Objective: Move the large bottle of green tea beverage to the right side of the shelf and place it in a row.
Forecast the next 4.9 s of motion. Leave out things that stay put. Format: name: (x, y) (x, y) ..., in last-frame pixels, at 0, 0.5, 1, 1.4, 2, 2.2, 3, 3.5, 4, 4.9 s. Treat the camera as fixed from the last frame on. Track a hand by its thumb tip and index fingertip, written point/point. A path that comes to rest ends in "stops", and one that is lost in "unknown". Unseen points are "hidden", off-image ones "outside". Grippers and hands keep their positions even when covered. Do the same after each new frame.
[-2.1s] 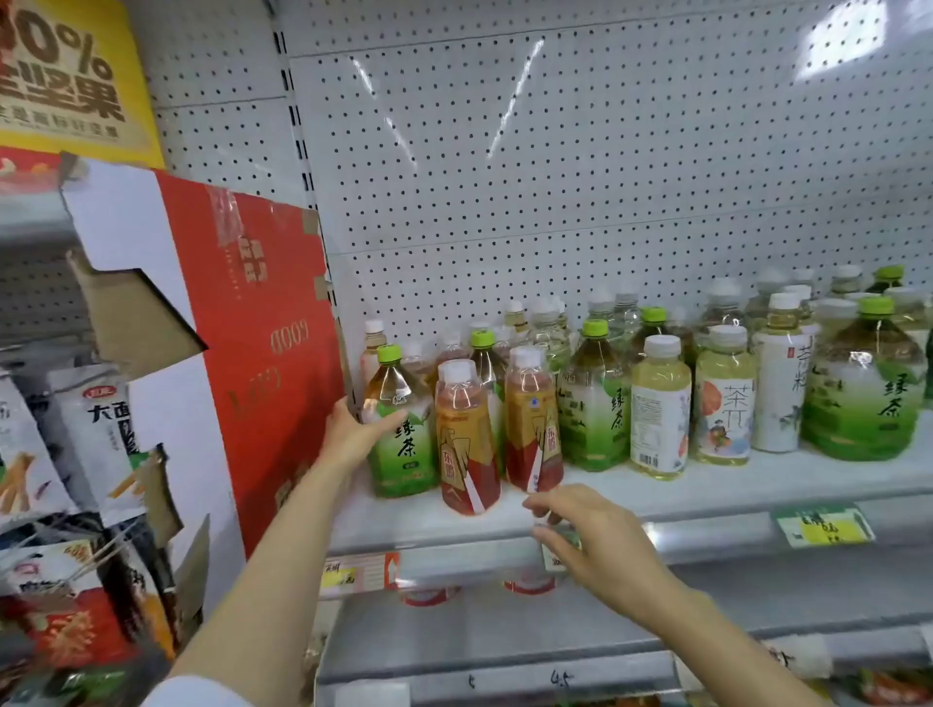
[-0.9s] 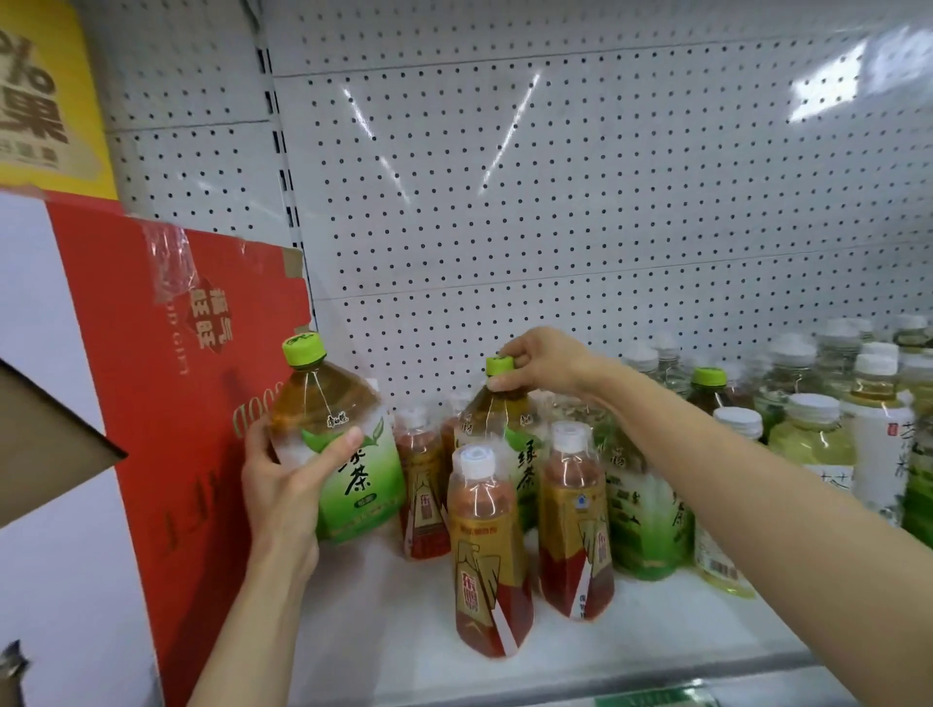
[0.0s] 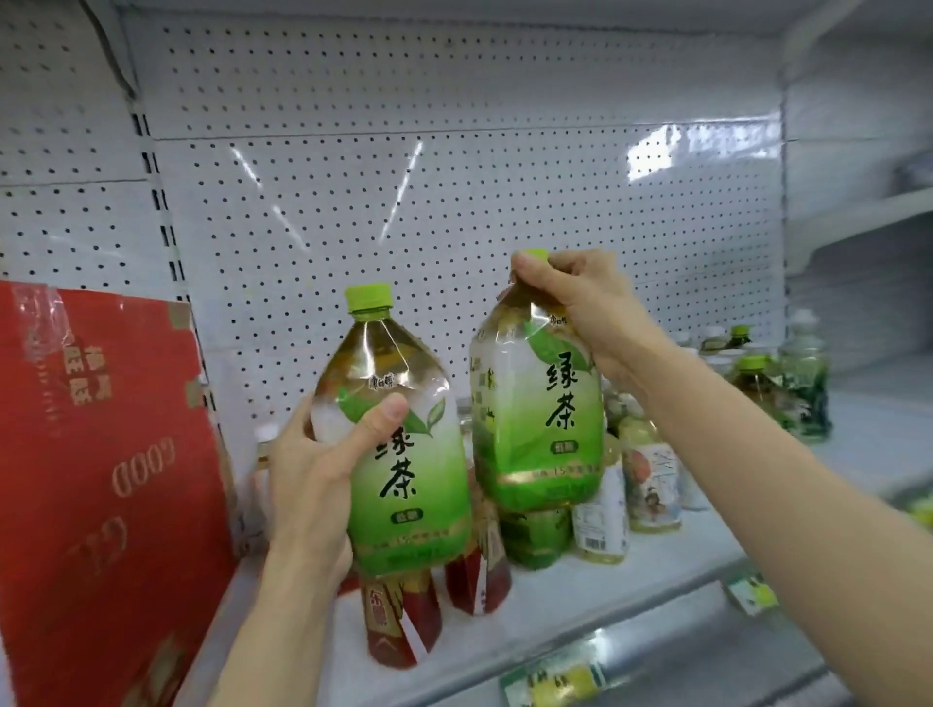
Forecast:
large green tea bottle: (391, 445) (709, 562) (920, 549) outside outside outside (900, 367) (850, 369) (837, 367) (845, 362)
large green tea bottle: (536, 394) (929, 596) outside outside outside outside outside outside (921, 344) outside
large green tea bottle: (739, 340) (739, 340) (739, 340) (739, 340) (739, 340) (739, 340) (739, 340) (739, 340) (739, 340) (769, 370)
left hand: (413, 410)/(379, 386) (751, 514)/(632, 477) outside/(851, 468) outside/(912, 414) outside outside (931, 348)/(836, 347) (865, 372)/(795, 349) (851, 372)/(782, 349) (743, 340)/(728, 338)
right hand: (516, 261)/(515, 289) (829, 409)/(810, 435) outside outside outside outside (925, 300)/(912, 305) (869, 314)/(857, 320) (855, 315)/(846, 315) (866, 323)/(855, 304)

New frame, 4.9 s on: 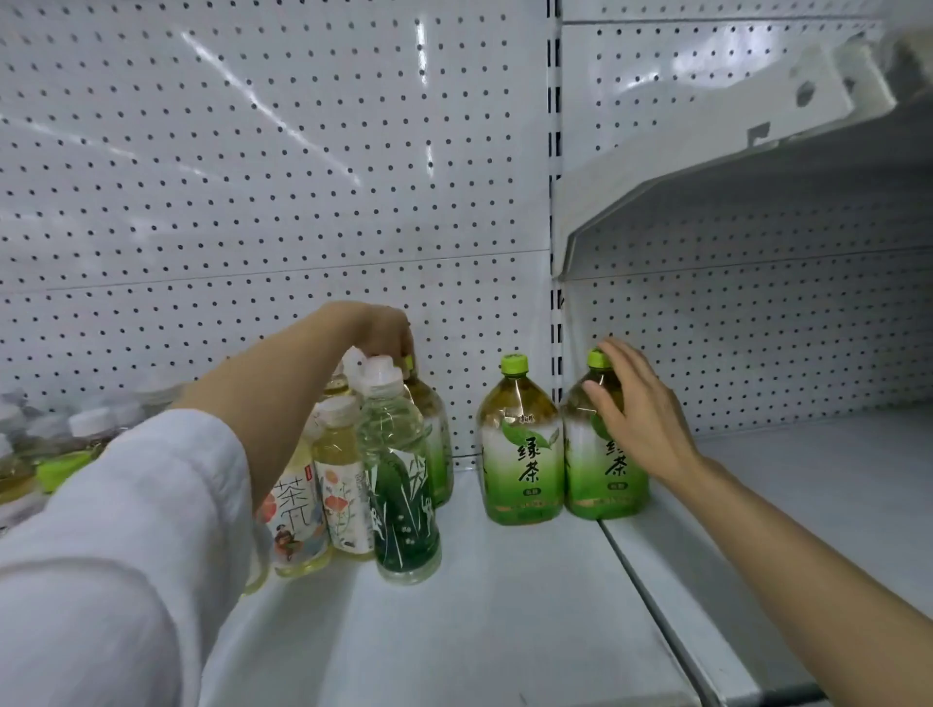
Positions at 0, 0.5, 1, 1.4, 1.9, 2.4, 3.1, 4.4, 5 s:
large green tea bottle: (426, 430) (425, 302) (554, 377) (622, 468) (639, 476) (630, 470) (636, 464) (631, 465) (629, 462)
large green tea bottle: (61, 472) (61, 472) (61, 472) (61, 472) (61, 472) (61, 472) (215, 590) (538, 483) (532, 487)
left hand: (403, 375)/(405, 366) (420, 230)/(425, 215) (558, 252)/(553, 237) (629, 386)/(616, 357) (660, 454)/(632, 357) (308, 498)/(241, 447) (280, 596)/(133, 537) (585, 527)/(482, 442) (433, 463)/(344, 437)
right hand: (589, 379)/(600, 339) (610, 374)/(625, 334) (550, 426)/(586, 340) (624, 501)/(638, 431) (643, 500)/(653, 442) (643, 496)/(679, 416) (618, 506)/(689, 427) (630, 528)/(682, 427) (633, 530)/(683, 431)

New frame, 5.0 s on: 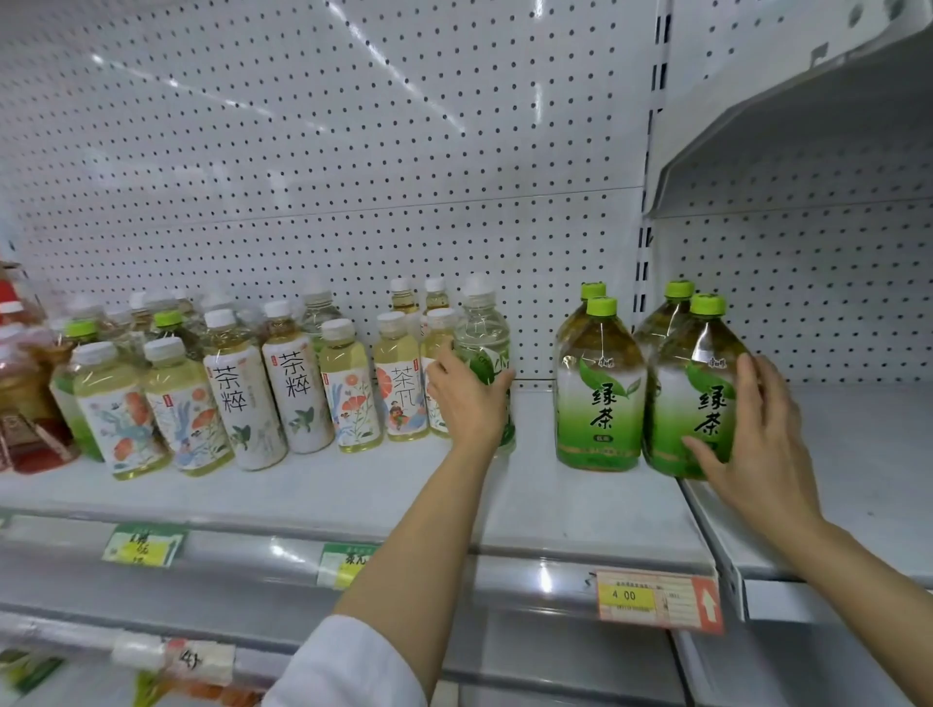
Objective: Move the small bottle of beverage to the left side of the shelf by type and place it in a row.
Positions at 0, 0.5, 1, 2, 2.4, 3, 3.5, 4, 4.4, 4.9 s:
large green tea bottle: (697, 394) (709, 372) (709, 372) (709, 372) hidden hidden hidden hidden hidden hidden
clear sports drink bottle with dark green label: (484, 364) (392, 396) (193, 432) (143, 421) (167, 419) outside outside outside outside outside
white-label tea bottle: (436, 297) (436, 297) (436, 297) (445, 304) (399, 220) (194, 428) outside outside outside outside
left hand: (512, 367)/(444, 340) (424, 366)/(354, 344) (199, 391)/(161, 377) (160, 375)/(128, 360) (151, 379)/(156, 375) outside outside outside outside outside
right hand: (684, 441)/(746, 356) (632, 431)/(669, 370) (471, 431)/(490, 395) (433, 273)/(446, 272) (405, 99)/(395, 122) (178, 300)/(162, 322) outside outside outside outside

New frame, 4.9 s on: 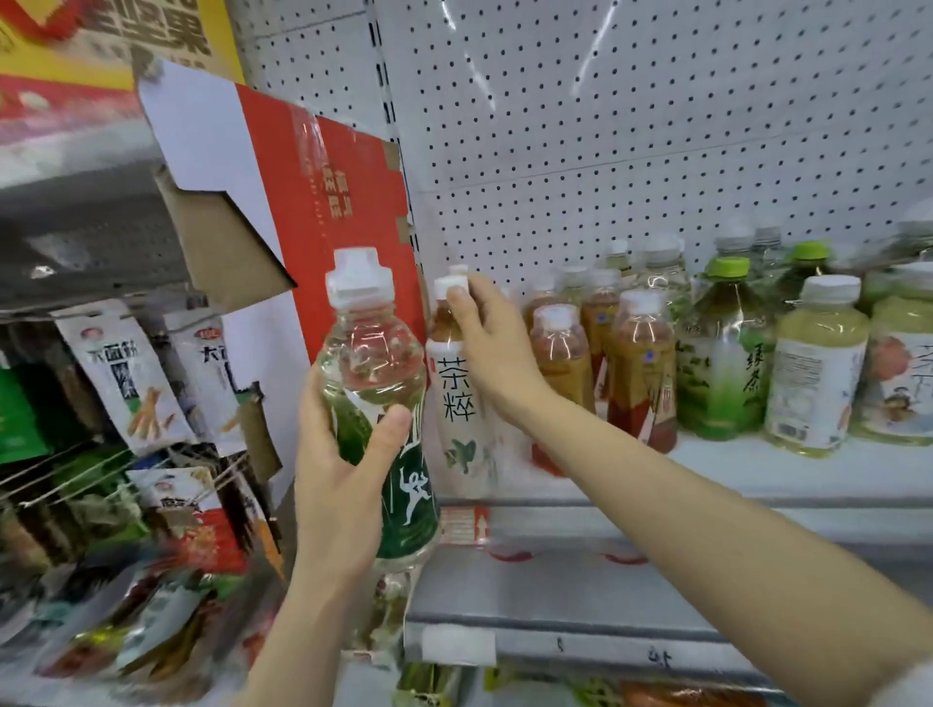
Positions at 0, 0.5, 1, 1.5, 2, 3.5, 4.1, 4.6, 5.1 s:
clear sports drink bottle with dark green label: (378, 415) (373, 451) (408, 376) (439, 376) (439, 376) (456, 389) stops
white-label tea bottle: (459, 391) (427, 368) (478, 263) (511, 221) (501, 364) (518, 333) stops
gold and red energy drink bottle: (504, 331) (504, 331) (504, 331) (504, 331) hidden (477, 223) (559, 126) (847, 283) outside
gold and red energy drink bottle: (550, 318) (550, 318) hidden hidden hidden (547, 300) (693, 152) outside outside
left hand: (406, 391)/(343, 347) (406, 425)/(351, 379) (427, 348)/(375, 324) (458, 358)/(405, 331) (433, 319)/(401, 299) (471, 146)/(455, 126) outside/(518, 30) (863, 108)/(833, 134) outside
right hand: (456, 291)/(438, 304) (420, 284)/(411, 293) (489, 142)/(473, 173) (518, 111)/(508, 134) (484, 280)/(485, 282) (546, 269)/(554, 259) outside/(700, 56) outside outside

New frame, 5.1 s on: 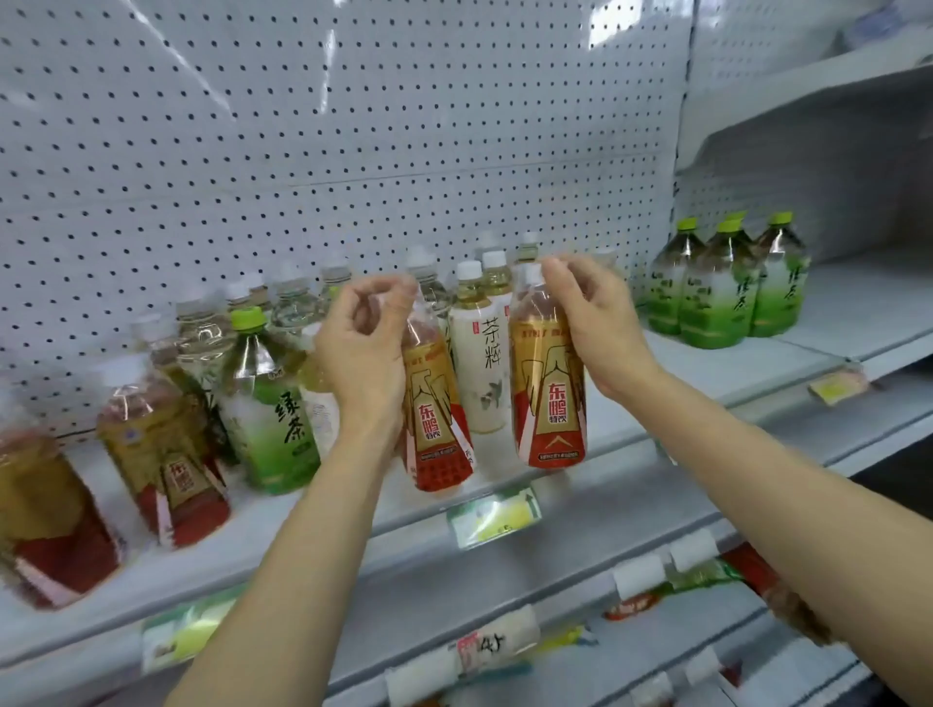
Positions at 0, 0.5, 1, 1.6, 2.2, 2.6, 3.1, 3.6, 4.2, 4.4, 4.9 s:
white-label tea bottle: (478, 350) (478, 350) (478, 350) (478, 350) (465, 298) (424, 172) (198, 309) (116, 475) outside outside outside
white-label tea bottle: (500, 292) (500, 292) (500, 292) (500, 292) (499, 287) (494, 289) (547, 195) (465, 207) (257, 421) (237, 434) (207, 446)
gold and red energy drink bottle: (430, 396) (453, 399) (450, 392) stops
gold and red energy drink bottle: (548, 372) (508, 384) stops
left hand: (408, 278)/(402, 287) (436, 300)/(429, 299) (474, 333)/(429, 304) (483, 379)/(415, 299) (476, 278)/(454, 275) (369, 57)/(383, 69) (90, 139)/(135, 174) (39, 342)/(87, 360) outside outside outside
right hand: (545, 265)/(532, 283) (506, 300)/(498, 293) (487, 322)/(503, 289) (499, 336)/(513, 288) (494, 270)/(502, 254) (485, 263)/(492, 273) (559, 93)/(558, 107) (479, 24)/(477, 78) (208, 308)/(221, 312) (194, 328)/(210, 328) (144, 346)/(182, 311)

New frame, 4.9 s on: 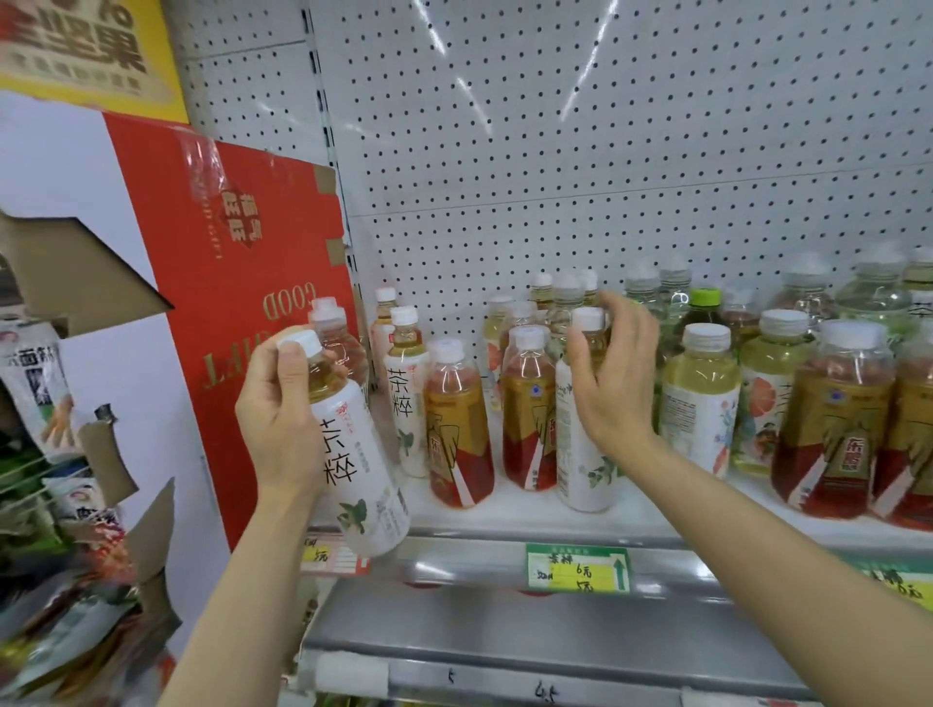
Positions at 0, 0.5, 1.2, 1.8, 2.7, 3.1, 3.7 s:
white-label tea bottle: (344, 449) (364, 434) (475, 395) (521, 375) stops
gold and red energy drink bottle: (458, 426) (455, 424) (550, 474) (626, 508) outside outside outside
gold and red energy drink bottle: (531, 410) (531, 410) (531, 410) (535, 416) (668, 431) (758, 442) (810, 435)
left hand: (288, 343)/(312, 334) (314, 333)/(334, 325) (488, 302)/(480, 303) (526, 325)/(510, 311) unknown
right hand: (578, 322)/(598, 297) (421, 401)/(443, 337) (527, 449)/(588, 352) (603, 472)/(662, 382) outside outside outside

